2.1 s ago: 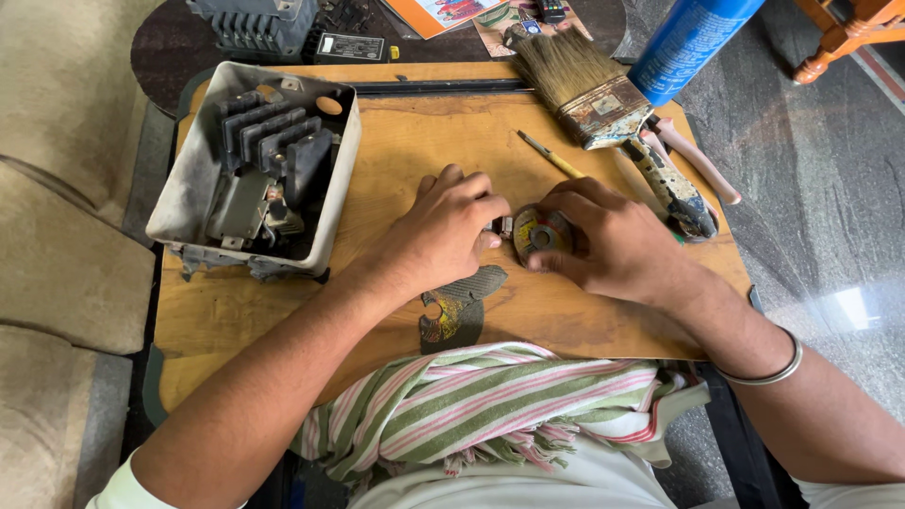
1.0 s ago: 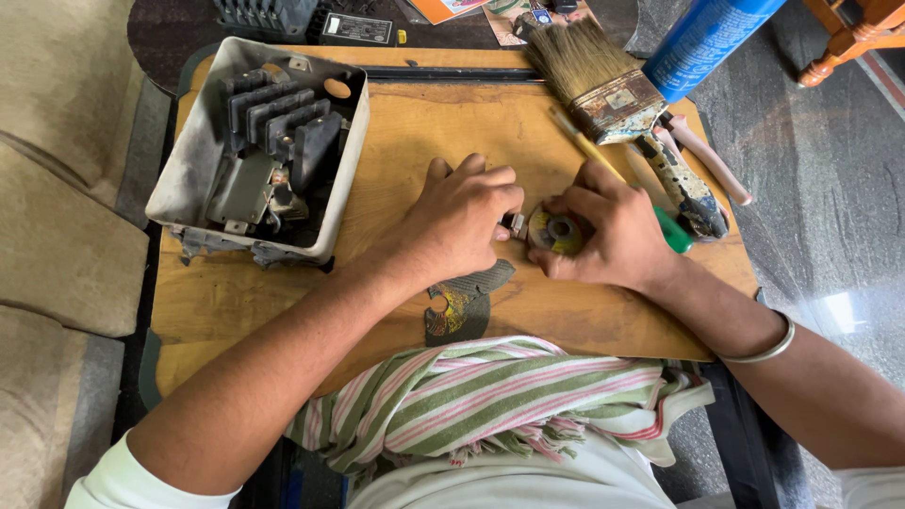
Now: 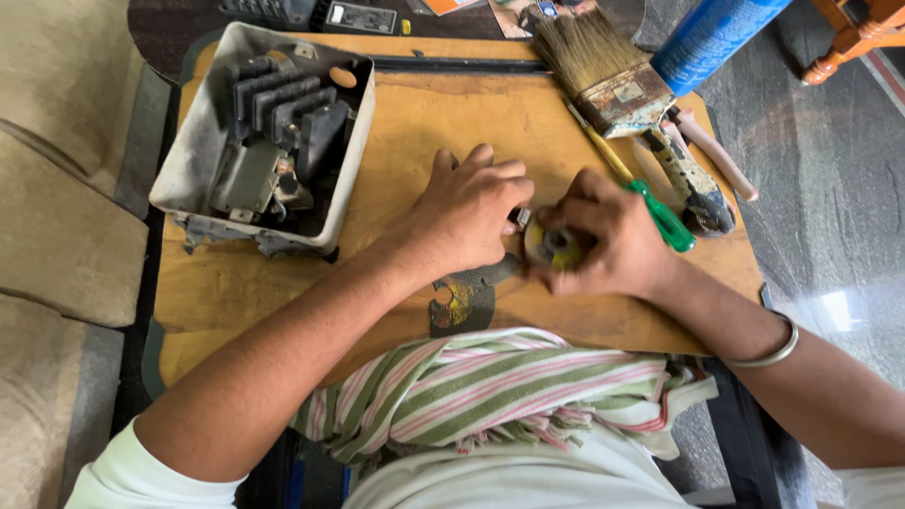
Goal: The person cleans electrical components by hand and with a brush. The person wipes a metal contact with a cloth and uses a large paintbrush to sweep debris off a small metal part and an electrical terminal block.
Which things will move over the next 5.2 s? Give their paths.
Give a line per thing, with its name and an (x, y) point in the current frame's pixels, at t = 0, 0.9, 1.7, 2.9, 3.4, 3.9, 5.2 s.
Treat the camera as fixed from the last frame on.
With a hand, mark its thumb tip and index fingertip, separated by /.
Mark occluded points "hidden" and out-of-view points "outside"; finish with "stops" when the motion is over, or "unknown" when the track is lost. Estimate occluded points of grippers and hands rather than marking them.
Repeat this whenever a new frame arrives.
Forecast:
small abrasive disc with yellow label: (557, 240) (560, 236) (558, 251) (552, 264) (551, 262) (561, 246) (557, 260)
right hand: (541, 275)/(548, 223) (540, 271)/(550, 221) (540, 282)/(544, 232) (546, 305)/(540, 252) (544, 304)/(541, 255) (546, 282)/(549, 226) (552, 296)/(543, 245)

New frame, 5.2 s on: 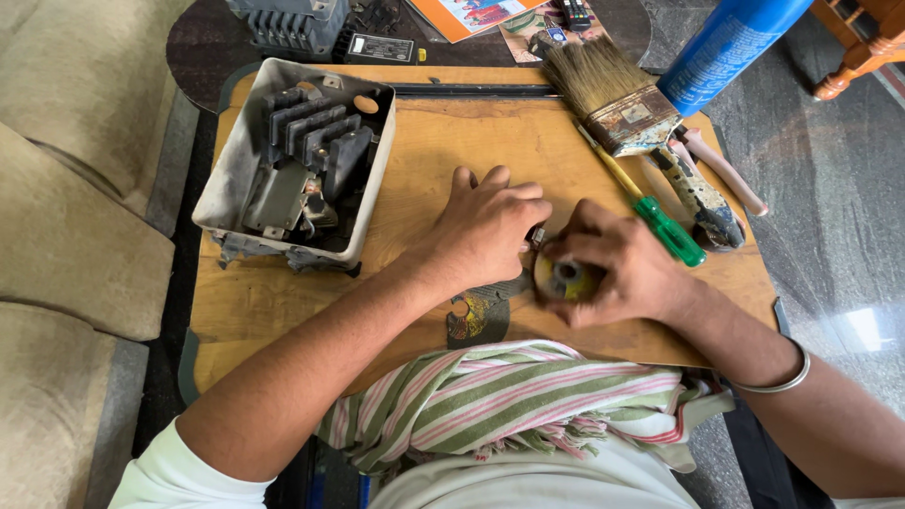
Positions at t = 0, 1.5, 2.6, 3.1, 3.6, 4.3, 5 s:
right hand: (562, 307)/(554, 258) (570, 297)/(567, 243) (558, 317)/(550, 263) (559, 300)/(559, 249) stops

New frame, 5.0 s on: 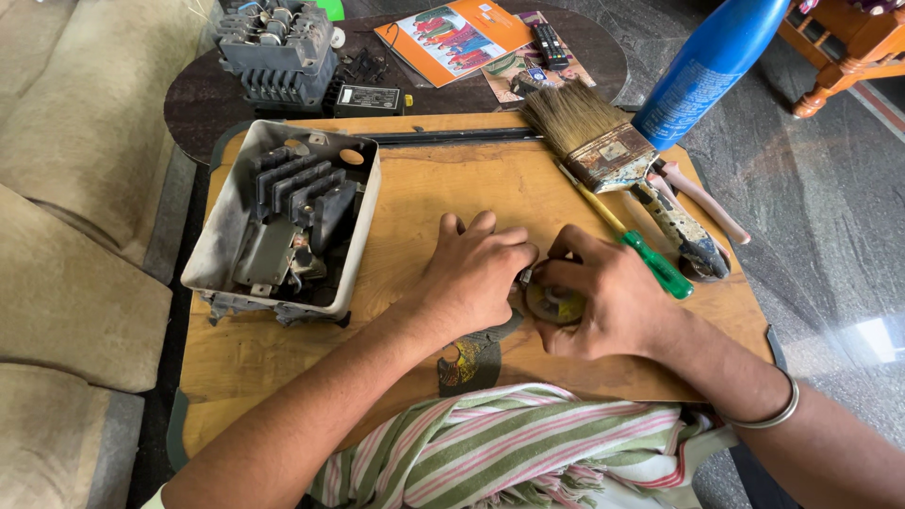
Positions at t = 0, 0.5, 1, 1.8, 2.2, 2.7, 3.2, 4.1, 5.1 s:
small abrasive disc with yellow label: (554, 297) (553, 284) (546, 302) (549, 289) (540, 296) (540, 298) (543, 292) (562, 287) (621, 227)
small metal electrical contact: (525, 276) (525, 277) (527, 276) (527, 276) (526, 278) (526, 278) (528, 274) (529, 277) (547, 247)
left hand: (501, 296)/(513, 275) (503, 300)/(518, 270) (504, 299)/(520, 270) (505, 299)/(515, 275) (520, 312)/(518, 275) (520, 307)/(519, 276) (512, 300)/(516, 274) (505, 299)/(515, 275) (513, 252)/(533, 231)
right hand: (549, 331)/(543, 287) (542, 322)/(544, 265) (531, 331)/(555, 286) (533, 309)/(560, 270) (531, 329)/(556, 275) (530, 332)/(554, 279) (532, 326)/(553, 266) (547, 318)/(573, 260) (659, 247)/(636, 211)

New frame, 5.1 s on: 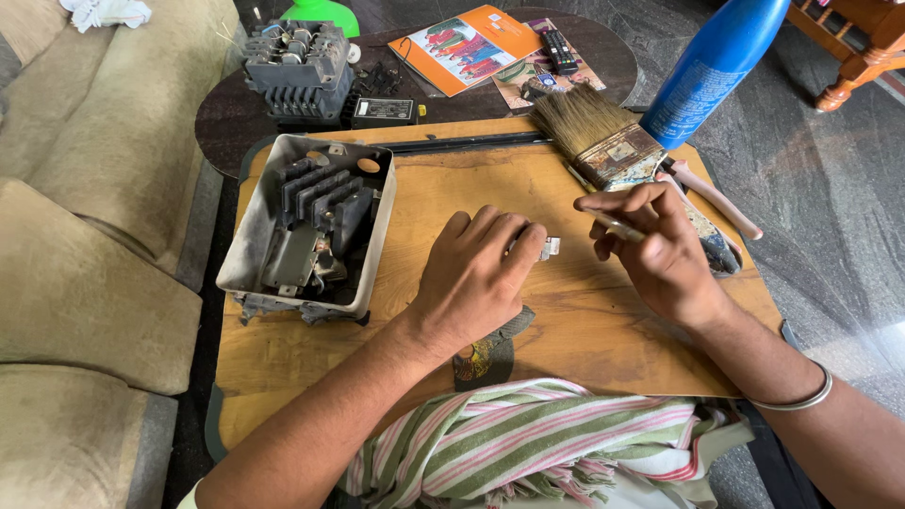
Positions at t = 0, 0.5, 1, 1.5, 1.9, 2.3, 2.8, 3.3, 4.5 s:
small abrasive disc with yellow label: (617, 226) (592, 246) (601, 244) (609, 274) (575, 248) (557, 221) (566, 218) (561, 221) (558, 242)
small metal electrical contact: (547, 247) (542, 242) (543, 247) (543, 246) (541, 251) (553, 260) (558, 250) (558, 259) (548, 229)
left hand: (515, 254)/(532, 232) (527, 253)/(534, 221) (532, 256)/(540, 233) (551, 252)/(547, 228) (538, 255)/(535, 234) (526, 268)/(537, 249) (527, 262)/(539, 247) (533, 260)/(545, 241) (516, 242)/(527, 226)
right hand: (652, 243)/(631, 210) (570, 305)/(574, 245) (602, 246)/(627, 161) (617, 243)/(618, 213) (577, 193)/(580, 193) (565, 159)/(567, 198) (583, 147)/(576, 192) (574, 151)/(568, 199) (568, 167)/(561, 212)

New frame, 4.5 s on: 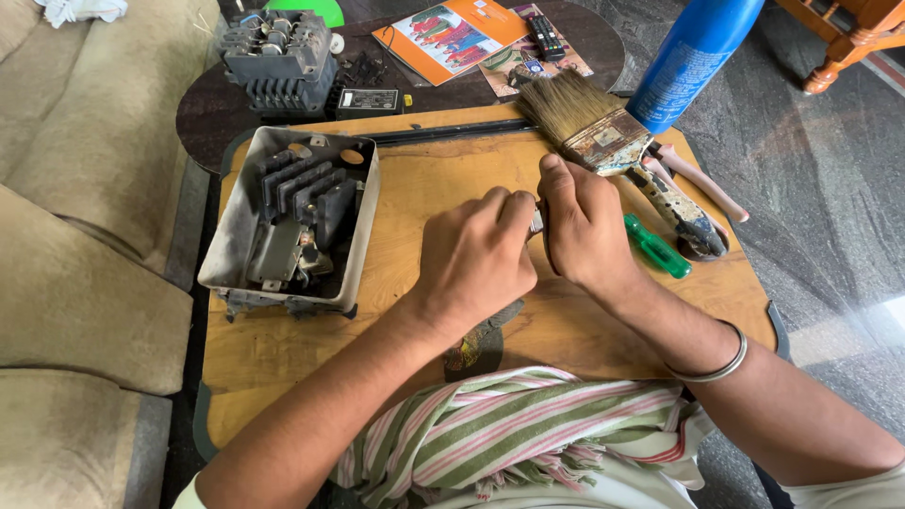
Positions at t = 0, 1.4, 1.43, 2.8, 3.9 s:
small abrasive disc with yellow label: (546, 233) (571, 202) (567, 203) (555, 219) (590, 183)
small metal electrical contact: (536, 221) (562, 231) (558, 232) (538, 224) (527, 214)
left hand: (504, 235)/(515, 218) (532, 236)/(546, 208) (526, 235)/(543, 207) (504, 205)/(522, 183) (546, 241)/(546, 188)
right hand: (555, 158)/(549, 203) (572, 129)/(561, 192) (569, 134)/(559, 196) (571, 134)/(548, 198) (615, 127)/(597, 138)

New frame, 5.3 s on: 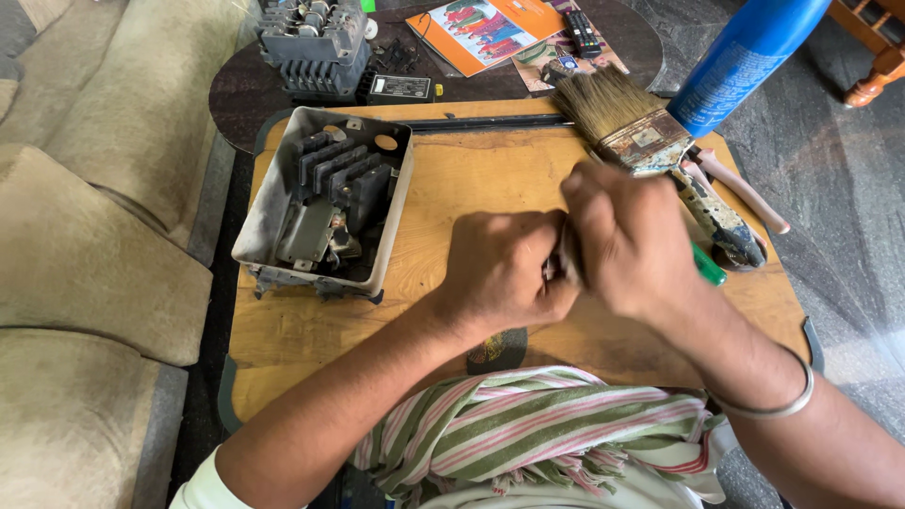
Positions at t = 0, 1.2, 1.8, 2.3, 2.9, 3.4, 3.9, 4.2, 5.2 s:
small abrasive disc with yellow label: (571, 252) (571, 249) (558, 268) (559, 258) (558, 261) (575, 259) (597, 255) (595, 268) (598, 279)
small metal electrical contact: (552, 264) (552, 262) hidden hidden hidden (552, 272) (541, 241) (547, 245) (556, 250)
left hand: (584, 249)/(557, 252) (577, 252)/(556, 239) (595, 254)/(565, 232) (581, 249)/(558, 231) (581, 250)/(554, 233) (577, 249)/(554, 254) (587, 244)/(553, 219) (579, 245)/(536, 237) (590, 261)/(552, 238)
right hand: (579, 181)/(585, 217) (586, 162)/(591, 174) (571, 189)/(584, 183) (578, 181)/(584, 157) (568, 174)/(579, 172) (644, 204)/(648, 156) (529, 316)/(575, 220) (543, 282)/(594, 233) (553, 296)/(600, 257)

